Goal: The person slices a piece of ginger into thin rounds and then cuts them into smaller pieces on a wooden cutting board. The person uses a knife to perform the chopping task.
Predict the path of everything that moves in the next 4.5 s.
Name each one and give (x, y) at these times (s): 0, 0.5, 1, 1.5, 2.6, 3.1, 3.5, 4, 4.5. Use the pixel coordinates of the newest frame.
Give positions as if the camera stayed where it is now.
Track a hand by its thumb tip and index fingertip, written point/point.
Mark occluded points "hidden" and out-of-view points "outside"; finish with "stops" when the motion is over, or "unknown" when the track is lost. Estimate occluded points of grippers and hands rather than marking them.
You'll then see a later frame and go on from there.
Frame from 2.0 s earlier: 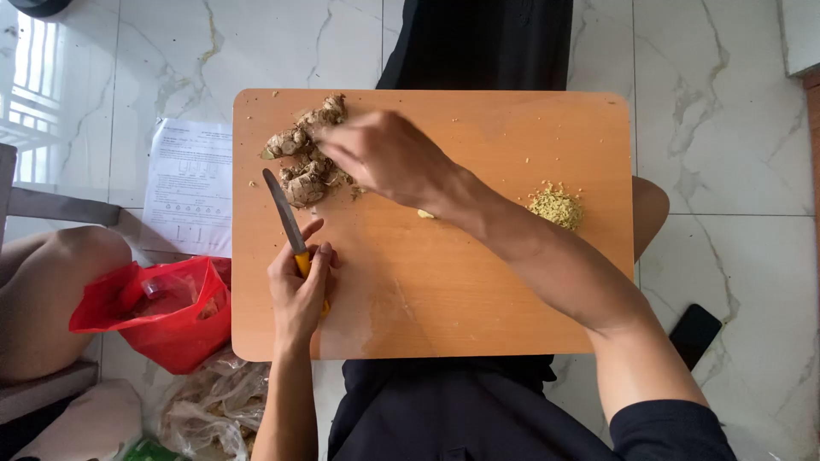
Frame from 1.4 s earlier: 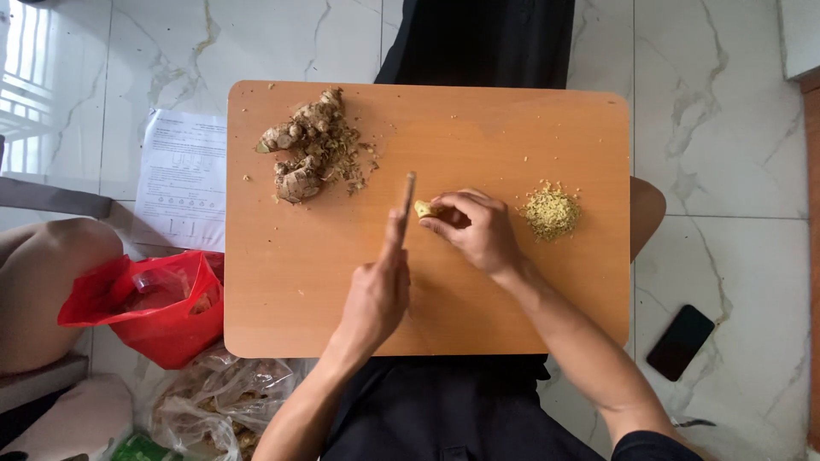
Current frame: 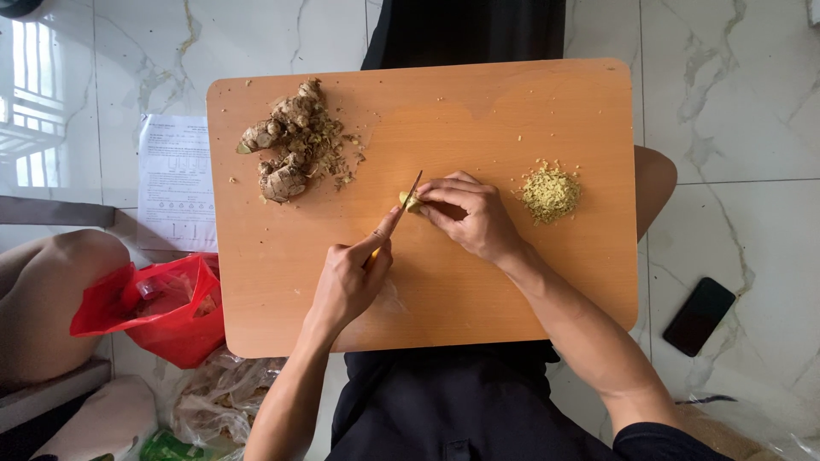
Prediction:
yellow-handled knife: (393, 223) (397, 226) (395, 231) (404, 210) (394, 218) (386, 202) (388, 178) (409, 234) (325, 222)
peeled ginger piece: (411, 201) (411, 200) (413, 200) (414, 202) (419, 206) (431, 201) (494, 161) (551, 128) (558, 186)
left hand: (382, 249)/(401, 209) (383, 259)/(404, 225) (379, 266)/(400, 231) (389, 241)/(406, 200) (388, 219)/(403, 182) (397, 203)/(398, 194) (390, 196)/(389, 196) (413, 202)/(438, 215) (339, 228)/(334, 192)
right hand: (417, 208)/(416, 202) (421, 209)/(417, 202) (425, 209)/(421, 199) (422, 212)/(418, 201) (423, 211)/(419, 201) (428, 214)/(430, 189) (479, 177)/(488, 149) (526, 145)/(553, 114) (535, 200)/(556, 180)

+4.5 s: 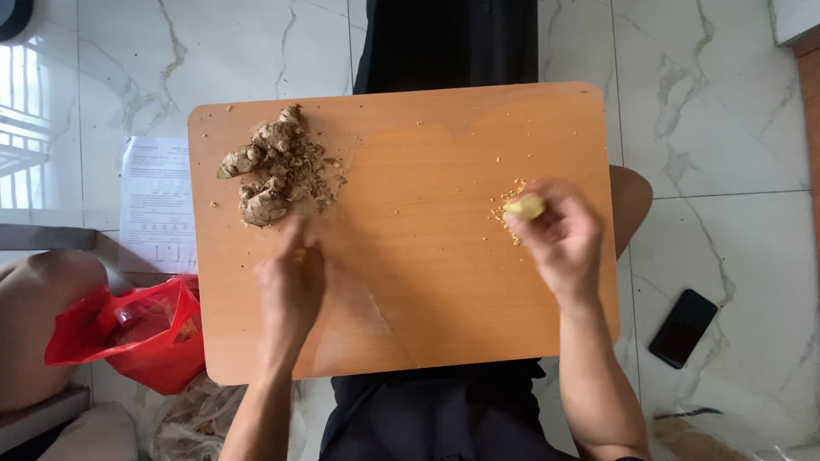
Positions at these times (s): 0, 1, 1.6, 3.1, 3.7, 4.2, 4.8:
yellow-handled knife: (300, 238) (383, 287) (394, 304) (405, 285) (409, 275) (404, 287) (393, 297)
peeled ginger piece: (527, 206) (418, 247) (419, 249) (418, 255) stops
left hand: (314, 244)/(308, 208) (382, 325)/(382, 286) (394, 337)/(390, 299) (404, 317)/(399, 276) (407, 309)/(410, 266) (403, 322)/(407, 282) (396, 330)/(390, 292)
right hand: (507, 216)/(526, 197) (424, 274)/(420, 239) (418, 264)/(421, 249) (419, 268)/(419, 247) (416, 265)/(417, 254) stops

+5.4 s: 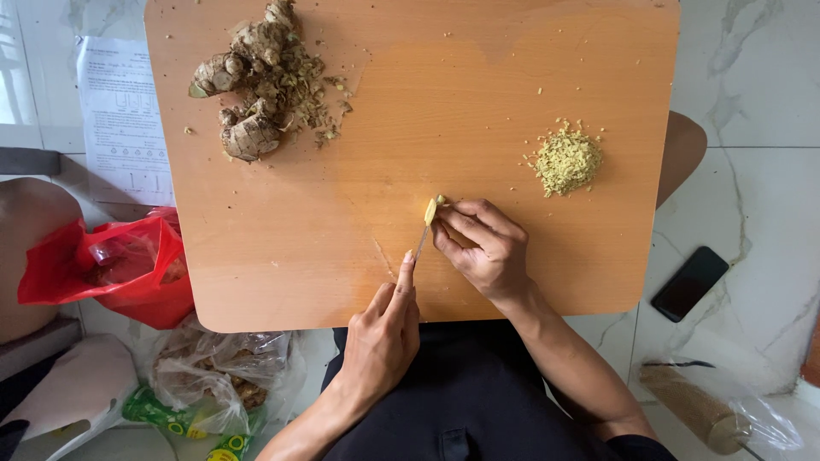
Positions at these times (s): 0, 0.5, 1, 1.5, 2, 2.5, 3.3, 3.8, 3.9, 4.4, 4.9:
yellow-handled knife: (414, 259) (417, 246) (415, 253) (415, 245) (410, 259) (413, 257) (419, 233) (412, 251) (409, 255) (414, 260) (423, 234)
left hand: (409, 300)/(412, 256) (414, 284)/(416, 241) (412, 289)/(422, 249) (415, 280)/(422, 240) (407, 296)/(409, 255) (406, 294)/(410, 252) (413, 266)/(424, 227) (401, 297)/(406, 249) (400, 296)/(406, 251) (406, 295)/(411, 253) (418, 264)/(432, 228)

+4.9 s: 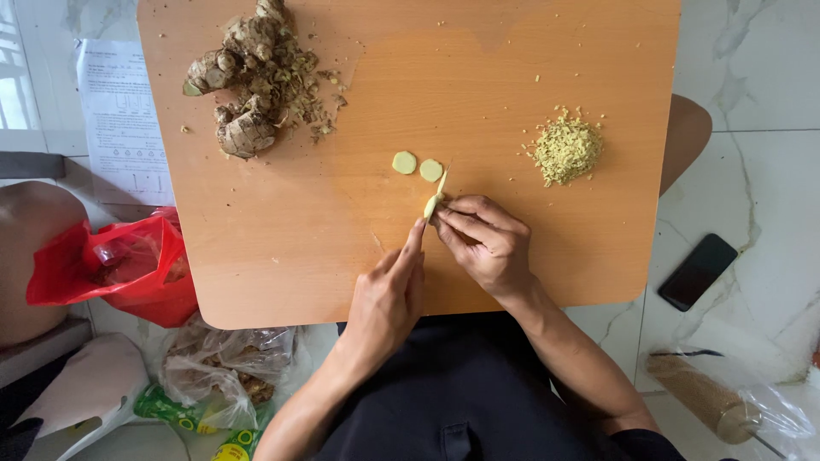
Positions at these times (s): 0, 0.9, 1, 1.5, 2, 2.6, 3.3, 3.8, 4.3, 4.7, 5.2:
yellow-handled knife: (423, 227) (417, 235) (420, 229) (403, 260) (410, 256) (425, 224) (403, 260) (409, 258) (423, 225) (404, 255) (408, 258)
left hand: (419, 257)/(431, 220) (407, 275)/(413, 230) (409, 269)/(414, 221) (394, 298)/(398, 255) (399, 297)/(403, 254) (414, 257)/(429, 219) (395, 296)/(400, 255) (396, 299)/(404, 255) (419, 253)/(433, 217) (390, 299)/(400, 251) (401, 297)/(407, 257)

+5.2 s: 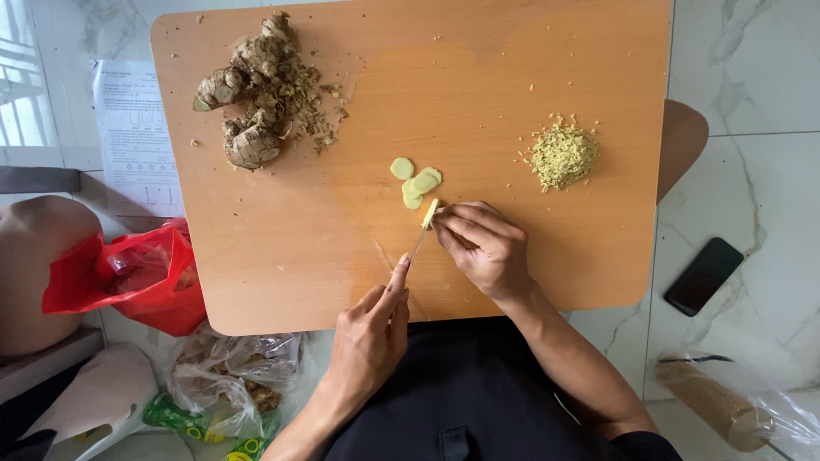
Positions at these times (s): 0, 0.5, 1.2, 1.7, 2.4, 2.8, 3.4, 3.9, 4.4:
yellow-handled knife: (409, 261) (412, 261) (412, 257) (408, 260) (400, 267) (423, 263) (425, 265) (427, 259) (433, 240)
left hand: (402, 299)/(407, 260) (404, 301)/(409, 260) (403, 298)/(407, 252) (397, 301)/(405, 260) (391, 296)/(396, 261) (412, 299)/(419, 260) (414, 297)/(421, 259) (415, 291)/(422, 254) (422, 272)/(438, 238)
right hand: (438, 224)/(436, 216) (440, 224)/(437, 216) (441, 225)/(438, 217) (436, 225)/(436, 215) (441, 234)/(448, 219) stops

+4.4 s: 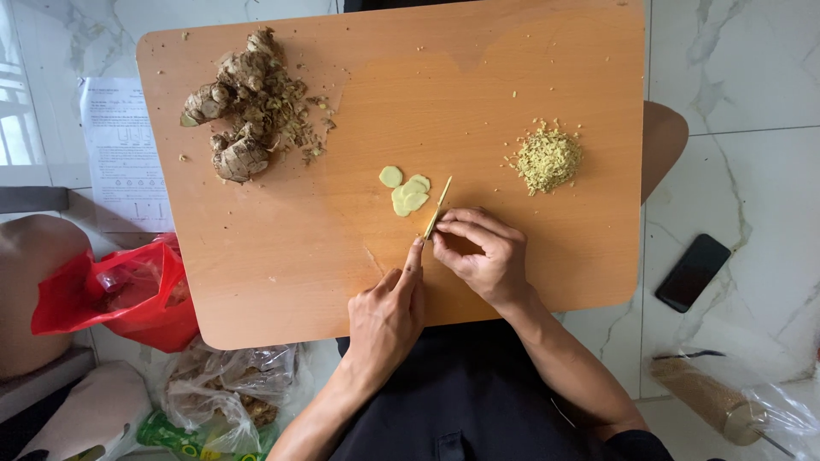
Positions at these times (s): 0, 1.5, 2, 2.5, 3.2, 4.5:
yellow-handled knife: (423, 243) (414, 268) (421, 248) (417, 256) (414, 269) (415, 271)
left hand: (413, 275)/(428, 241) (404, 300)/(409, 264) (413, 279)/(426, 243) (411, 292)/(411, 252) (405, 300)/(410, 264) (406, 300)/(411, 265)

